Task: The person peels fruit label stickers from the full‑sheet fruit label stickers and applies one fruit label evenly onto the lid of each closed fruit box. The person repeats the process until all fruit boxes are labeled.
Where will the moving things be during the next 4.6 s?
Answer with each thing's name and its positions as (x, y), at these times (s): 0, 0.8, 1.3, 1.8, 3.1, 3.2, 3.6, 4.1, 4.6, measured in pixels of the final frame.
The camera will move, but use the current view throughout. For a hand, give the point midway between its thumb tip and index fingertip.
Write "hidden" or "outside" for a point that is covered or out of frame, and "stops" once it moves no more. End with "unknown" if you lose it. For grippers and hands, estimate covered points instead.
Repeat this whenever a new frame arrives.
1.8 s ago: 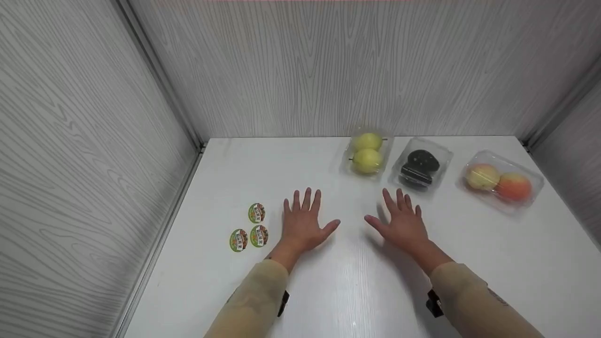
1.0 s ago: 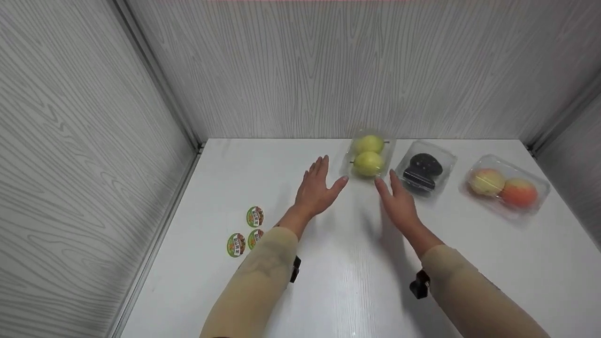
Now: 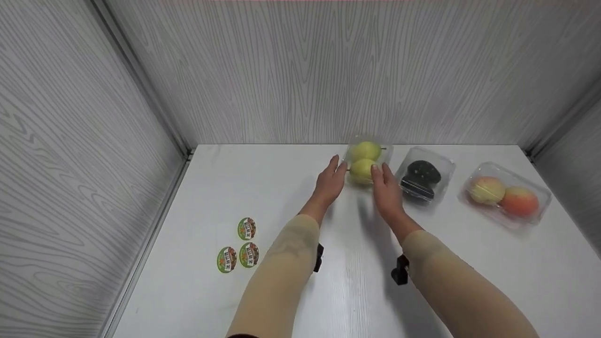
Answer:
clear plastic box of yellow pears: (365, 161) (364, 162) (360, 167) (353, 178) (346, 195) (346, 196) (345, 203) (343, 210) (342, 217)
left hand: (336, 154) (342, 159) (336, 169) (331, 180) (328, 206) (330, 209) (330, 227) (334, 238) (334, 245)
right hand: (375, 160) (376, 162) (373, 171) (370, 179) (368, 197) (368, 197) (369, 202) stops

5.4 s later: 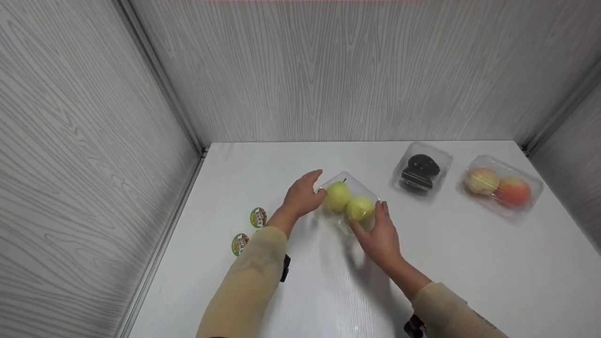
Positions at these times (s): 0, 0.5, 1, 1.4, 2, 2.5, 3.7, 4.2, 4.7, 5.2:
left hand: (319, 175) (322, 183) (320, 191) (321, 196) (323, 200) (325, 205) (326, 210) (326, 210) (326, 210) (315, 205)

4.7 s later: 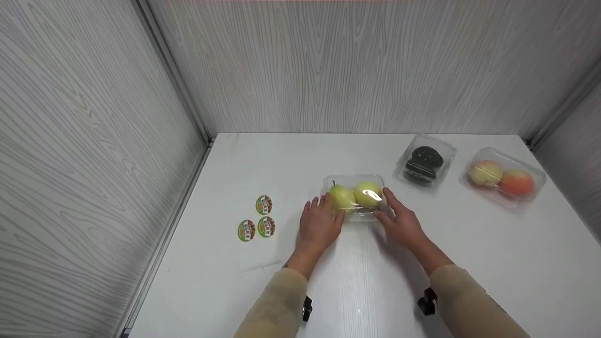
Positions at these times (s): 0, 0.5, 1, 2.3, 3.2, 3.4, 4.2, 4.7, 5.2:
white sheet of fruit label stickers: (256, 223) (256, 223) (256, 223) (256, 223) (263, 229) (266, 228) stops
left hand: (331, 198) (320, 192) (275, 183) (243, 201) (250, 202) (254, 201) (259, 202) (258, 195) (257, 192)
right hand: (377, 195) (376, 193) (353, 197) (270, 253) (279, 255) (282, 254) stops

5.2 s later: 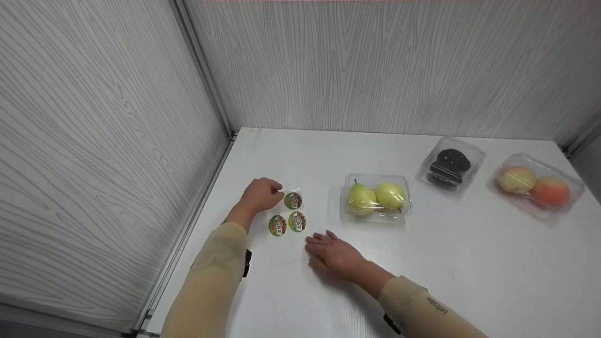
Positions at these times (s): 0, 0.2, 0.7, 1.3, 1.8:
white sheet of fruit label stickers: (287, 223) (287, 223) (287, 223) (287, 223) (298, 207)
oval green and red fruit label sticker: (293, 200) (293, 200) (293, 200) (293, 200) (297, 180)
left hand: (278, 186) (278, 188) (278, 190) (276, 189) (278, 170)
right hand: (305, 248) (305, 247) (305, 247) (305, 248) (316, 216)

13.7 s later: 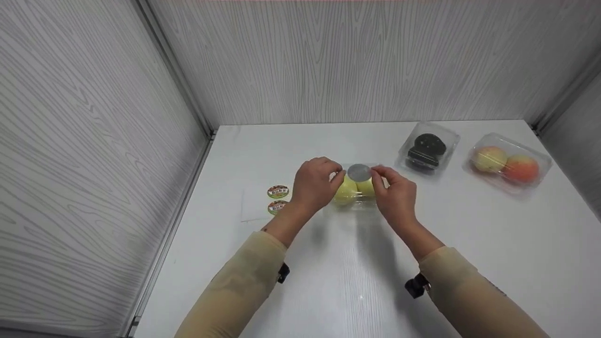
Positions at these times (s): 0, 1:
right hand: (367, 166) (354, 173)

